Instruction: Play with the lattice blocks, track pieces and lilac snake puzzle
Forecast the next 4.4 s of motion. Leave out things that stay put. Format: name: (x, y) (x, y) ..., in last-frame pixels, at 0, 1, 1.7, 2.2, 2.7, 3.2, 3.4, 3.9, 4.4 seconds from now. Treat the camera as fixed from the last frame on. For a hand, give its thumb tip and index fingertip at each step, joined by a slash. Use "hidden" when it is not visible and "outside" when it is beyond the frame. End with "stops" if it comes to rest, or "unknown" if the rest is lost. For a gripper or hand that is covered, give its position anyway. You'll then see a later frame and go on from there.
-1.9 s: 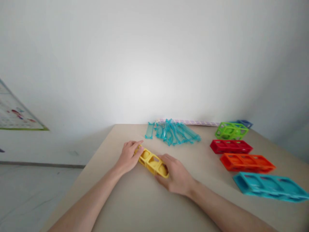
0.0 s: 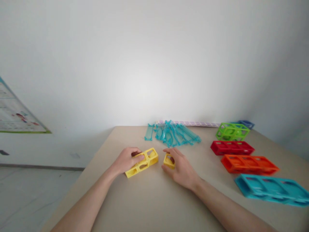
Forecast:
yellow lattice block: (142, 162) (142, 165) (152, 171) (150, 171) (154, 180) (153, 177) (153, 177) (152, 173) (149, 183)
single yellow lattice cube: (169, 160) (169, 159) (163, 164) (162, 167) (166, 181) (163, 182) (162, 181) (158, 178) hidden
left hand: (144, 156)/(143, 160) (138, 152)/(143, 155) (152, 156)/(153, 150) (152, 159)/(154, 151) (158, 184)/(162, 181) (157, 185)/(158, 180) (155, 184)/(157, 179) (151, 177)/(155, 177) (150, 181)/(158, 174)
right hand: (165, 165)/(164, 152) (175, 166)/(165, 147) (169, 171)/(159, 157) (165, 175)/(159, 163) (163, 161)/(157, 161) (166, 163)/(162, 163) (166, 162)/(163, 163) (165, 161)/(165, 165) (164, 164)/(162, 166)

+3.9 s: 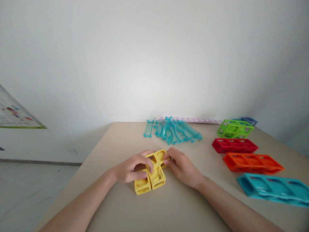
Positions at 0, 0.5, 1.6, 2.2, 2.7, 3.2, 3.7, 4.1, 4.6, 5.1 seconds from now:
yellow lattice block: (151, 172) (148, 182) (150, 182) (151, 170) (152, 170) (153, 170) (153, 168) (152, 166) (149, 162) (152, 171)
left hand: (151, 177)/(155, 176) (150, 181)/(158, 173) (151, 181)/(159, 176) (150, 165)/(154, 148) (151, 165)/(156, 155) (152, 166)/(158, 166) (151, 165)/(154, 153) (150, 161)/(155, 152) (140, 149)/(142, 143) (149, 171)/(158, 161)
right hand: (166, 160)/(166, 163) (164, 163)/(162, 164) (165, 165)/(164, 163) (164, 165)/(166, 164) (162, 161)/(164, 166) (163, 160)/(163, 150) (168, 160)/(161, 158) (175, 166)/(166, 172) (162, 167)/(170, 173) (164, 164)/(165, 171)

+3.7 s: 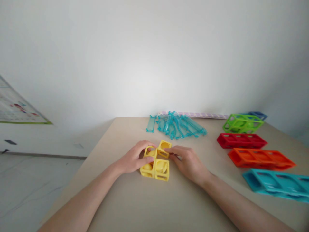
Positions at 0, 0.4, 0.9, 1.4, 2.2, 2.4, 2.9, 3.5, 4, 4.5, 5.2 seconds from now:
yellow lattice block: (155, 162) (155, 161) (152, 157) (155, 165) (155, 165) (155, 165) (149, 156) (155, 167) (158, 162) (160, 150) (156, 150)
single yellow lattice cube: hidden hidden hidden hidden hidden hidden (167, 151) (170, 158) (166, 154) hidden hidden
left hand: (154, 159)/(157, 148) (153, 156)/(158, 147) (143, 144)/(145, 138) (152, 165)/(161, 156) (154, 164)/(161, 156) (153, 162)/(161, 155) (148, 150)/(153, 145) (151, 165)/(158, 158) (153, 152)/(151, 153) (154, 157)/(152, 140) (152, 158)/(153, 142)
right hand: (171, 155)/(164, 153) (178, 161)/(169, 166) (165, 161)/(173, 167) (167, 158)/(168, 165) (165, 161)/(160, 149) (166, 161)/(161, 151) (170, 149)/(170, 151) (171, 150)/(179, 165) (169, 150)/(172, 159) (171, 150)/(171, 151) (164, 156)/(163, 143)

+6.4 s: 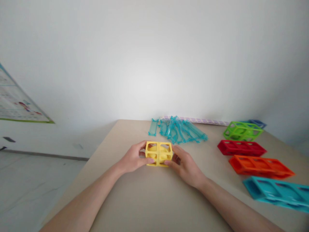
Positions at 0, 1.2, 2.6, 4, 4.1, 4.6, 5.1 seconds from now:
yellow lattice block: (159, 154) (161, 155) (157, 153) (204, 119) (212, 110) (210, 126) (215, 126)
left hand: (154, 161)/(155, 146) (152, 153)/(154, 138) (158, 160)/(155, 144) (162, 167)/(161, 142) (162, 166)/(162, 143) (162, 164)/(163, 145) (153, 152)/(157, 147)
right hand: (166, 160)/(164, 148) (169, 153)/(169, 144) (164, 159)/(165, 142) (206, 119)/(209, 111) (214, 112)/(217, 105) (216, 124)/(209, 118) (197, 139)/(191, 133)

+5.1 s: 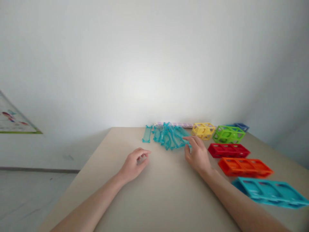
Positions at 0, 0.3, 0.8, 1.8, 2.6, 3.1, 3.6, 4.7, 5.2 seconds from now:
translucent teal track piece: (147, 134) (147, 134) (147, 134) (153, 142) (151, 149) (151, 149) (153, 153) (155, 162) (154, 164)
translucent teal track piece: (182, 133) (182, 133) (182, 133) (187, 133) (182, 133) (174, 134) (158, 150) (158, 156) (160, 157)
left hand: (147, 159)/(150, 153) (144, 152)/(144, 141) (149, 141)/(147, 139) (156, 152)/(154, 150) (157, 154)/(154, 149) (156, 151)/(153, 150) (156, 149)/(160, 148) (154, 148)/(153, 146) (149, 143)/(147, 145)
right hand: (187, 144)/(182, 139) (171, 153)/(166, 152) (169, 158)/(164, 159) (191, 137)/(190, 139) (185, 139)/(184, 144) (179, 141)/(177, 147) (165, 154)/(163, 160) (163, 156)/(167, 164) (163, 155)/(165, 166)

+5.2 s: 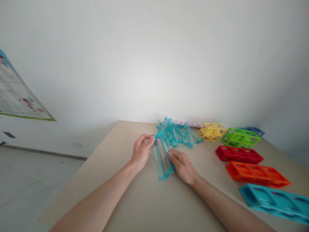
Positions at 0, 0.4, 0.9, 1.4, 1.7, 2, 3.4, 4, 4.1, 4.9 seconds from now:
translucent teal track piece: (166, 153) (168, 153) (166, 155) (167, 155) (167, 153) (167, 156) (161, 160) stops
right hand: (168, 152)/(169, 163) (171, 151)/(168, 161) (168, 153)/(167, 164) (167, 153)/(168, 165) (171, 152)/(169, 163) (183, 142)/(180, 140) (189, 136)/(191, 131) (183, 136)/(190, 136) (183, 136)/(190, 136) (198, 130)/(207, 120)

